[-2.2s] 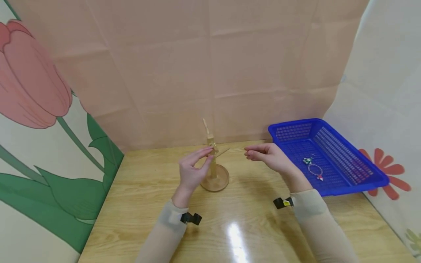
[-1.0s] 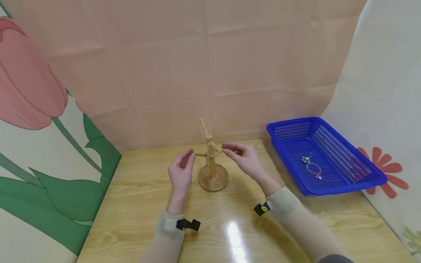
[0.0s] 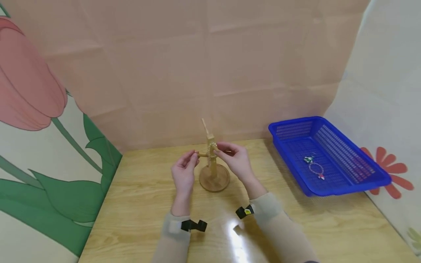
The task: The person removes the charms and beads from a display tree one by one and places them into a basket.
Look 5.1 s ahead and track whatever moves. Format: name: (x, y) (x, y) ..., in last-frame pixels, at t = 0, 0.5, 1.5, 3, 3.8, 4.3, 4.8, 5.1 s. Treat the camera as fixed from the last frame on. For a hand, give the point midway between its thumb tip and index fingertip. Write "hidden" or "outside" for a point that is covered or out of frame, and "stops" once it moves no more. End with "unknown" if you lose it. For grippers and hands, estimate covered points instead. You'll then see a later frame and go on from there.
yellow bead bracelet with charm: (213, 150) (213, 150) (213, 151) (218, 157) (223, 159) (229, 158) (233, 156) (239, 154)
right hand: (223, 148) (224, 148) (224, 148) (230, 153) (234, 155) (239, 154) (244, 152) (251, 149)

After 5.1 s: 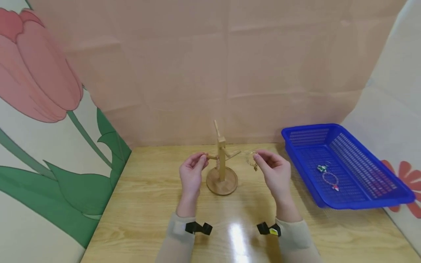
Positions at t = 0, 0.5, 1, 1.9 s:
yellow bead bracelet with charm: (251, 159) (257, 156) (270, 150) (302, 146)
right hand: (263, 154) (269, 151) (282, 145) (314, 141)

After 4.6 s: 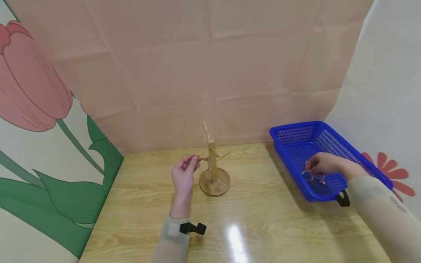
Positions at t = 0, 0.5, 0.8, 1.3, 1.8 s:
right hand: (317, 172) (317, 167) (316, 166) (315, 155) (307, 146)

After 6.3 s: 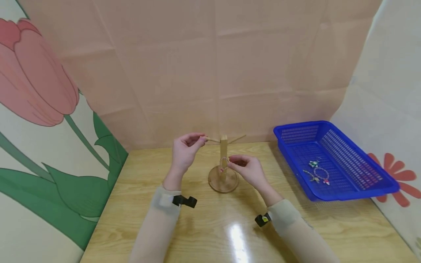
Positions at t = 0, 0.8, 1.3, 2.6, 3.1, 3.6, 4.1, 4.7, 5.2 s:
pink bead bracelet with charm: (224, 164) (224, 162) (224, 164) (225, 170) (226, 173) (229, 173) (230, 172) (237, 163) (252, 156)
right hand: (236, 161) (235, 161) (236, 162) (238, 165) (238, 167) (243, 168) (247, 166) (257, 157) (271, 148)

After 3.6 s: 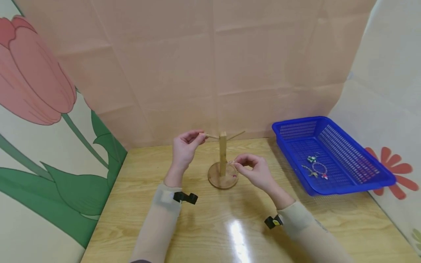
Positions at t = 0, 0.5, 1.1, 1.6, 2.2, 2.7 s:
pink bead bracelet with charm: (232, 167) (236, 166) (246, 156) (260, 150) (284, 141) (298, 137)
right hand: (243, 164) (246, 163) (256, 153) (270, 144) (295, 135) (308, 131)

